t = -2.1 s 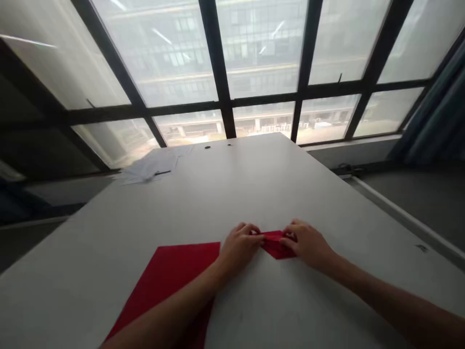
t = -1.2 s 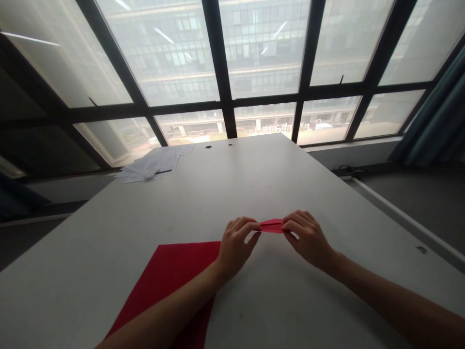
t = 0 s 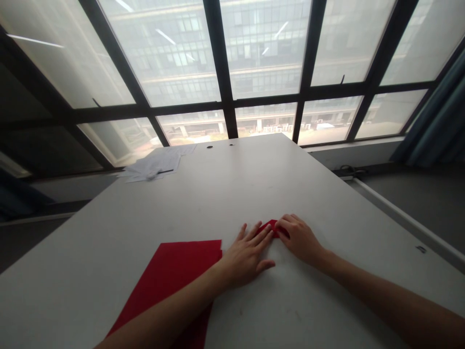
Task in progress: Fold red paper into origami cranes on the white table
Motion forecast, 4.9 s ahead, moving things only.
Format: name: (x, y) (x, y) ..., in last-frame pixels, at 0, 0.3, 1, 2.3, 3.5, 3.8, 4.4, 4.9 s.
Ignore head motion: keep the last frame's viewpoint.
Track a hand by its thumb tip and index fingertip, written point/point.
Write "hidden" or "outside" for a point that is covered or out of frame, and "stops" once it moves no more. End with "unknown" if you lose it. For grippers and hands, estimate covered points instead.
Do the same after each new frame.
red origami paper crane: (272, 227) (273, 228) (272, 229) (272, 238) (268, 235) (273, 230) (279, 228) (278, 230)
left hand: (275, 266)/(276, 233) (275, 266)/(274, 231) (276, 262)/(270, 235) (275, 257)/(271, 231) (266, 245)/(252, 223) (274, 263)/(272, 232) (275, 263)/(271, 231) (266, 268)/(262, 234)
right hand: (280, 229)/(277, 232) (286, 241)/(273, 233) (284, 246)/(274, 235) (277, 244)/(273, 240) (283, 246)/(271, 238) (285, 238)/(269, 232) (279, 236)/(282, 212) (273, 258)/(268, 228)

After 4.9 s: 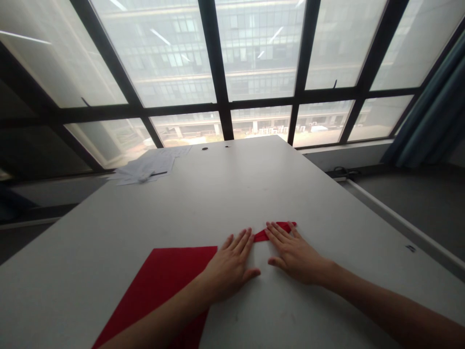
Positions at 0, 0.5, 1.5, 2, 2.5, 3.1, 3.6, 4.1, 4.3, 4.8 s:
red origami paper crane: (273, 232) (270, 228) (260, 210) (264, 211) (262, 212) (263, 213) (260, 214) (257, 222) (256, 225) (256, 221)
left hand: (262, 271)/(257, 236) (256, 238)/(263, 229) (249, 224)/(247, 222) (252, 228)/(250, 216) (253, 228)/(256, 225) (247, 227)/(255, 226) (243, 223)/(248, 219) (252, 229)/(250, 231) (251, 227)/(250, 231) (248, 222)/(251, 226)
right hand: (268, 260)/(264, 230) (267, 244)/(260, 225) (257, 218)/(255, 219) (260, 217)/(260, 219) (259, 218)/(257, 220) (257, 219)/(259, 225) (256, 221)/(258, 227) (254, 233)/(253, 234) (253, 237)/(253, 238) (252, 233)/(251, 234)

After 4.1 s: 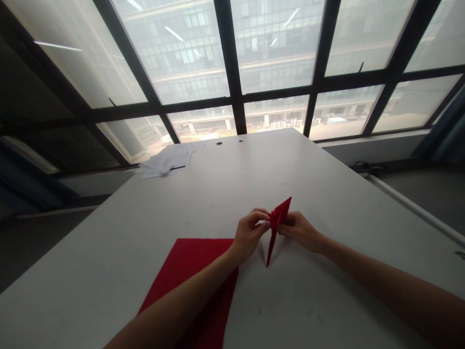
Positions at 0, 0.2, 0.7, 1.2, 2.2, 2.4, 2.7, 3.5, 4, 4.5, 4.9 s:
red origami paper crane: (278, 216) (277, 219) (277, 215) (275, 212) (263, 207) (263, 208) (263, 208) (260, 206) (268, 209) (269, 213) (268, 214)
left hand: (273, 222)/(271, 224) (272, 221)/(271, 225) (269, 215)/(271, 220) (270, 219)/(267, 209) (266, 215)/(267, 217) (266, 214)/(266, 217) (266, 215)/(267, 217) (266, 213)/(265, 219) (275, 221)/(274, 225) (278, 227)/(276, 230) (277, 224)/(277, 227)
right hand: (275, 227)/(273, 228) (274, 231)/(273, 232) (272, 227)/(271, 228) (272, 222)/(272, 225) (276, 219)/(278, 222) (274, 221)/(275, 222) (273, 221)/(275, 222) (273, 229)/(269, 219) (278, 214)/(279, 215) (277, 216)/(278, 218) (278, 214)/(275, 216)

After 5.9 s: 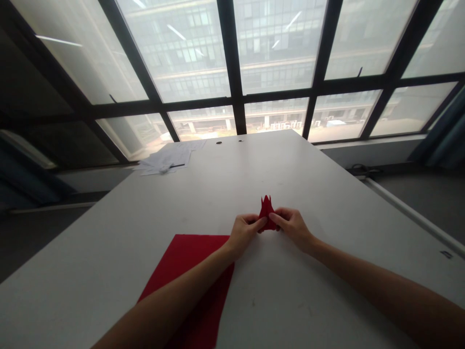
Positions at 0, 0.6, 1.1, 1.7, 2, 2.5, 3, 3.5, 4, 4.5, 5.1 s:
red origami paper crane: (267, 214) (268, 221) (269, 230) (265, 224) (265, 223) (266, 223) (267, 221) stops
left hand: (268, 218)/(268, 225) (266, 216)/(267, 218) (267, 218)/(268, 220) (257, 209)/(261, 210) (260, 214)/(260, 205) (261, 215)/(258, 204) (260, 214)/(257, 210) (262, 214)/(262, 213) (263, 216)/(262, 217) (263, 216)/(257, 213) (264, 216)/(261, 209)
right hand: (269, 214)/(270, 220) (269, 215)/(272, 222) (270, 216)/(273, 225) (264, 226)/(266, 226) (267, 223)/(265, 224) stops

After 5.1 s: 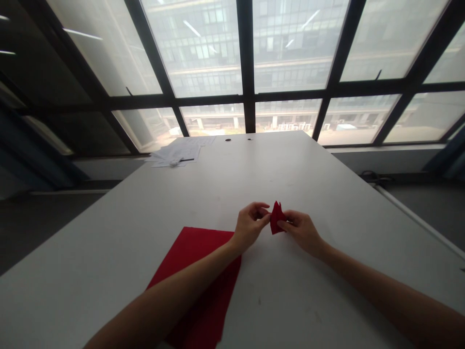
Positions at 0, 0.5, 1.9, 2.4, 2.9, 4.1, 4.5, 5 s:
left hand: (274, 215)/(270, 209) (280, 222)/(278, 212) (270, 215)/(270, 206) (273, 219)/(273, 217) (275, 219)/(274, 220) (275, 218)/(270, 211) (275, 218)/(265, 217) (274, 217)/(273, 209)
right hand: (277, 223)/(275, 219) (279, 220)/(276, 219) (278, 219)/(275, 213) (279, 219)/(275, 215) (280, 219)/(275, 210) (280, 219)/(281, 201) (279, 218)/(284, 213) (280, 218)/(277, 210)

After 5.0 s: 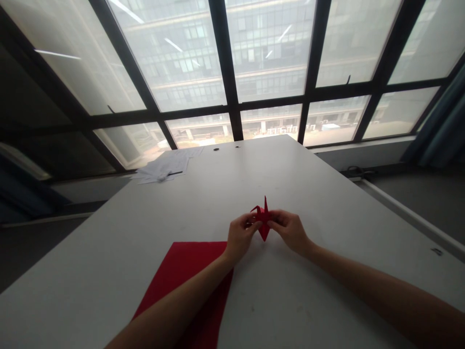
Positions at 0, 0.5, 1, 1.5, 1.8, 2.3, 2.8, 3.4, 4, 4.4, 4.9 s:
red origami paper crane: (264, 221) (264, 222) (265, 223) (265, 224) (266, 224) (266, 226) (265, 224) (272, 218) (275, 200) (274, 199) (266, 184)
left hand: (263, 222)/(261, 214) (263, 221)/(263, 218) (263, 222)/(264, 219) (264, 223)/(265, 221) (266, 223)/(266, 220) (264, 222)/(265, 224) (263, 221)/(264, 225) (256, 215)/(264, 209) (252, 216)/(257, 210) (267, 204)/(270, 196) (256, 190)/(257, 184)
right hand: (267, 222)/(265, 214) (267, 221)/(266, 214) (267, 222)/(267, 221) (268, 221)/(267, 222) (268, 221)/(269, 222) (269, 222)/(269, 223) (269, 218)/(267, 211) (279, 202)/(280, 205) (280, 186)/(275, 183) (280, 205)/(281, 197) (271, 189)/(272, 184)

